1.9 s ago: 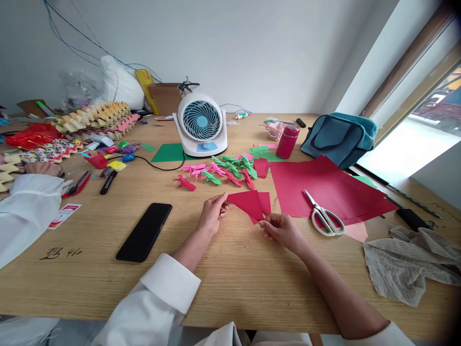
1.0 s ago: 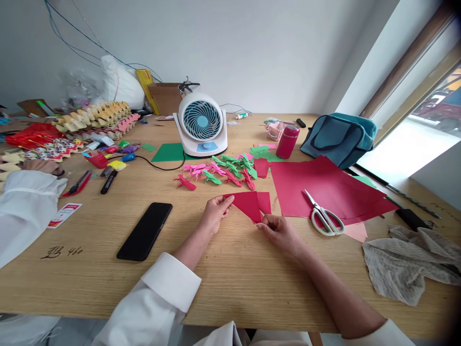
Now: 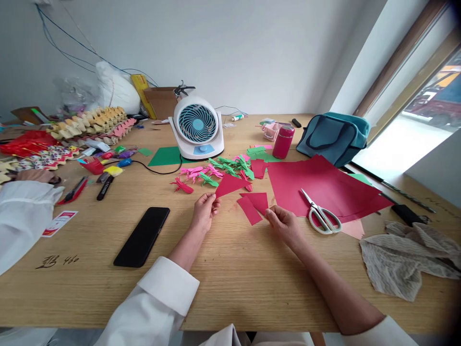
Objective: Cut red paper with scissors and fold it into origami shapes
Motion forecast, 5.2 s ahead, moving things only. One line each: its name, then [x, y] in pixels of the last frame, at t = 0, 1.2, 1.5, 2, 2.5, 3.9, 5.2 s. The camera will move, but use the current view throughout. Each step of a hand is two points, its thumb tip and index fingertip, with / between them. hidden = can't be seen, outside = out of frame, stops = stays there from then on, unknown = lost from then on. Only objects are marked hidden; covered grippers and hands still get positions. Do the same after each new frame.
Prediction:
flat red paper triangle: [230, 185] [229, 191] [229, 192] [231, 194] [228, 195] [231, 192] [218, 200]
folded red paper triangle: [259, 202] [259, 205] [259, 205] [259, 205] [259, 205] [260, 207] [249, 214]
red paper strip: [249, 210] [247, 209] [247, 210] [242, 217] [265, 195] [261, 166] [261, 166]
left hand: [220, 193]/[215, 197] [215, 197]/[217, 193] [216, 197]/[219, 195] [217, 200]/[221, 197] [217, 200]/[222, 198] [218, 198]/[220, 198] [244, 210]/[245, 209]
right hand: [267, 209]/[271, 222] [255, 221]/[252, 222] [255, 226]/[248, 218] [250, 223]/[247, 225] [276, 194]/[277, 193] [263, 206]/[262, 196] [255, 227]/[251, 224]

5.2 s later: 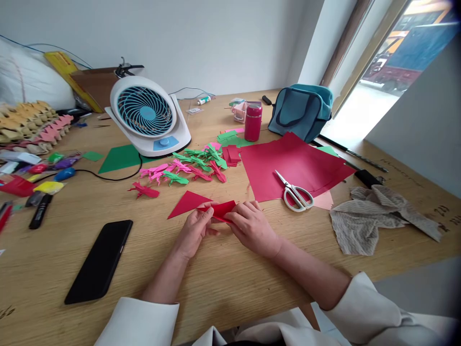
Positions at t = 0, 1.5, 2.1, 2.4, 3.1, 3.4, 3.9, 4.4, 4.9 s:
folded red paper triangle: [221, 210] [190, 208] [200, 212] [213, 220] [225, 219] [229, 222] [233, 226] stops
left hand: [214, 209]/[217, 206] [183, 202]/[179, 201] [193, 205]/[190, 202] [207, 212]/[203, 208] [215, 219]/[216, 215] [223, 226]/[229, 221] [228, 230]/[232, 227] [228, 222]/[228, 228] [227, 224]/[225, 225]
right hand: [229, 223]/[225, 220] [241, 188]/[236, 185] [234, 195]/[229, 190] [232, 217]/[230, 210] [241, 214]/[237, 212] [242, 220]/[236, 217] [244, 223]/[243, 226] [243, 222]/[244, 226] [242, 220]/[243, 224]

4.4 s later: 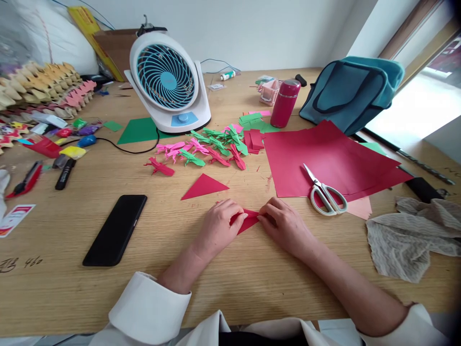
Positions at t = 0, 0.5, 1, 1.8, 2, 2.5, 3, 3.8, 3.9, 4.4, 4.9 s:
left hand: [243, 214]/[243, 220] [243, 215]/[241, 216] [240, 220]/[237, 220] [243, 215]/[239, 218] [243, 216]/[240, 221] [245, 222]/[241, 226] [245, 221]/[238, 224] [240, 214]/[236, 219] [241, 214]/[236, 219] [244, 222]/[251, 223] [242, 222]/[258, 216]
right hand: [261, 216]/[260, 220] [260, 214]/[260, 218] [257, 222]/[255, 218] [259, 215]/[259, 217] [262, 208]/[261, 215] [261, 222]/[266, 231] [262, 219]/[263, 227] [257, 218]/[258, 220] [257, 218]/[258, 219] [252, 224]/[252, 225] [252, 221]/[249, 225]

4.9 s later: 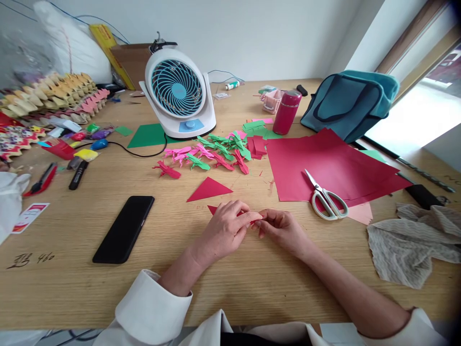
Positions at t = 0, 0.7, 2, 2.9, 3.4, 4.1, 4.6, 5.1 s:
left hand: [246, 223]/[261, 218] [251, 223]/[259, 220] [242, 213]/[240, 221] [243, 215]/[241, 221] [241, 214]/[237, 220] [241, 221]/[239, 225] stops
right hand: [255, 222]/[252, 226] [256, 220]/[254, 220] [258, 218]/[256, 220] [260, 217]/[258, 221] [262, 216]/[261, 221] [265, 224]/[266, 230] [269, 234]/[260, 233] [267, 237]/[254, 225]

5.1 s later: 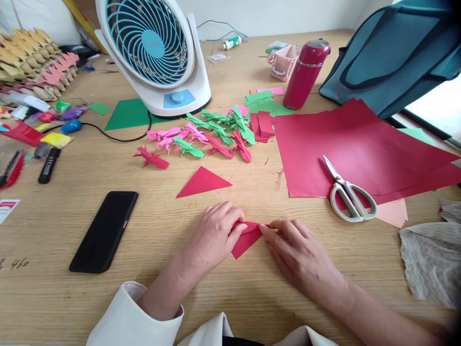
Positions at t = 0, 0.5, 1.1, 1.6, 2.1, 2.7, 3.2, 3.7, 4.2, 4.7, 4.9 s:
left hand: [243, 223]/[242, 227] [235, 251]/[249, 234] [237, 258]/[249, 237] [232, 258]/[246, 233] [231, 258]/[244, 236] [228, 260]/[246, 235] [226, 260]/[246, 235] [226, 258]/[245, 233] [227, 255]/[244, 233] [232, 252]/[244, 232] [236, 256]/[246, 234]
right hand: [273, 244]/[258, 229] [273, 245]/[257, 229] [273, 245]/[254, 228] [273, 245]/[254, 228] [272, 245]/[254, 227] [272, 245]/[255, 227] [272, 246]/[256, 227] [271, 244]/[256, 227] [272, 243]/[267, 231] [274, 242]/[271, 235] [275, 241]/[270, 234]

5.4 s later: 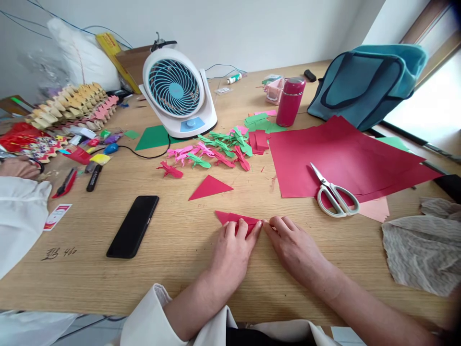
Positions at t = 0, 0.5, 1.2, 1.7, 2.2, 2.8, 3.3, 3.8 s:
folded red paper triangle: [245, 222] [244, 222] [239, 227] [244, 228] [247, 234] [238, 201] [240, 214] [254, 197]
left hand: [246, 242]/[260, 222] [240, 243]/[249, 226] [225, 246]/[228, 231] [239, 226]/[234, 218] [241, 227]/[247, 217] [239, 199]/[230, 206] [239, 205]/[240, 208] [242, 201]/[244, 204]
right hand: [272, 235]/[264, 229] [273, 236]/[265, 227] [276, 235]/[265, 226] [273, 233]/[267, 236] [261, 227]/[265, 235] [250, 209]/[253, 216] [250, 217]/[243, 208] [255, 208]/[252, 201]

